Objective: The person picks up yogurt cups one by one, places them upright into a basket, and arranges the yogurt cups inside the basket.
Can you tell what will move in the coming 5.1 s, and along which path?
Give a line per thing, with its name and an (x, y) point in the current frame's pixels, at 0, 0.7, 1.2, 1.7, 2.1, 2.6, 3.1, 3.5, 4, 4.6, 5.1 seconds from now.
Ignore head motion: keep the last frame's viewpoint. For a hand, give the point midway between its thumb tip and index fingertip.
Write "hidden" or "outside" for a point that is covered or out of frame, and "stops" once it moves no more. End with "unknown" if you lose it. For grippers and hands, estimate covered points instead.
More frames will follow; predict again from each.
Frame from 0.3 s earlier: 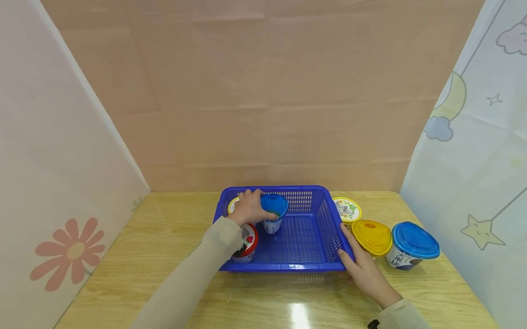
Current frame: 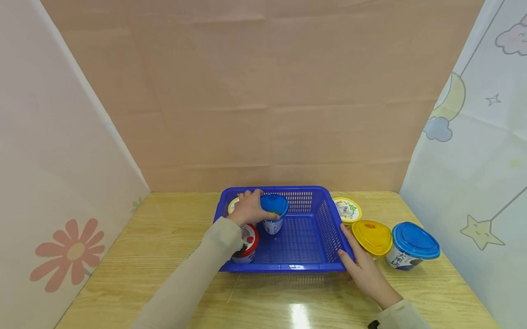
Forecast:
left hand: (274, 206) (241, 202) (207, 232) (214, 239) (213, 239) (213, 239) (214, 239) (214, 239) (214, 240) (214, 239) (213, 235)
right hand: (345, 238) (344, 238) (345, 239) (345, 239) (345, 239) (348, 240) (382, 238) (386, 242) (380, 241) stops

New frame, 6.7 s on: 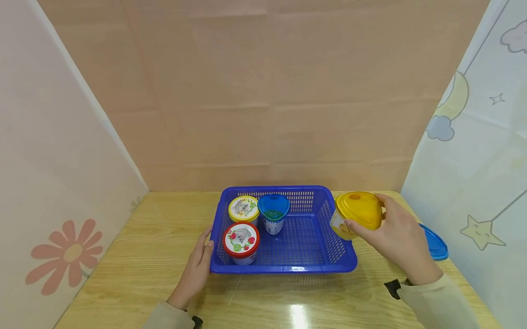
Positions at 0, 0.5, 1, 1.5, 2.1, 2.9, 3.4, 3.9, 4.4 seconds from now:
yogurt cup with yellow triangular lid: (355, 215) (331, 216) (305, 223) (285, 232) (279, 240) stops
right hand: (367, 210) (338, 211) (312, 221) (291, 231) (284, 240) (282, 238) stops

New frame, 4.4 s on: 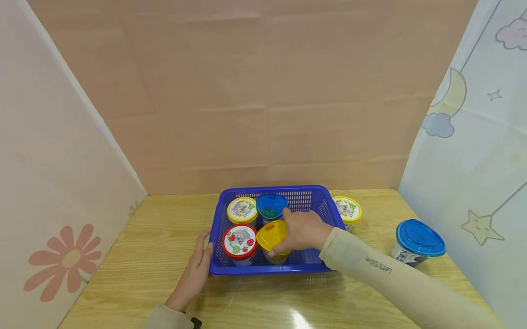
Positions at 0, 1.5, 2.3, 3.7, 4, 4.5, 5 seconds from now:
yogurt cup with round yellow-rimmed white lid: (346, 212) (347, 210) (345, 210) (347, 210) (349, 208) (358, 198) (361, 188)
right hand: (281, 235) (357, 212) (356, 210) (358, 212) (363, 210) (371, 200) (374, 191)

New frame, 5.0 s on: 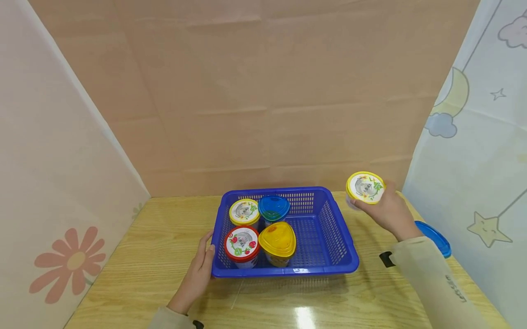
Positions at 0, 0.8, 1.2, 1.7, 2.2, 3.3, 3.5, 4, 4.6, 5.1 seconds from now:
yogurt cup with round yellow-rimmed white lid: (363, 190) (339, 186) (322, 191) (311, 198) (307, 203) (307, 208) (307, 210) (303, 214) stops
right hand: (377, 193) (349, 187) (330, 192) (317, 199) (315, 202) (314, 206) (315, 206) (313, 210) stops

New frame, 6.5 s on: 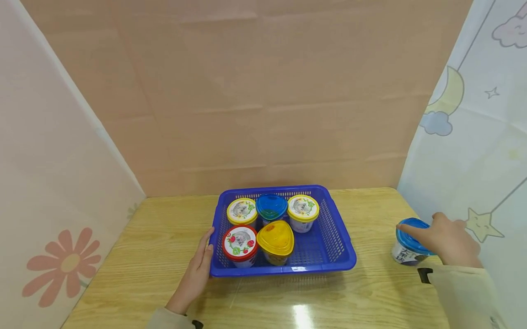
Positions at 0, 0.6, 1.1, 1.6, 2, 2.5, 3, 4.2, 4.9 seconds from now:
white yogurt cup with blue triangular lid: (413, 242) (413, 242) (410, 242) (402, 235) (397, 228) (386, 221) (356, 221) (323, 232) (316, 235)
right hand: (428, 224) (429, 238) (423, 243) (419, 231) (414, 221) (403, 213) (366, 211) (328, 223) (320, 228)

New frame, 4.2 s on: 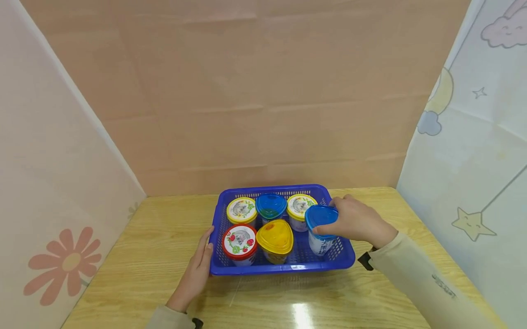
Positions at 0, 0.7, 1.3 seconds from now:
white yogurt cup with blue triangular lid: (322, 228) (315, 232) (312, 234)
right hand: (327, 221) (319, 226) (317, 227)

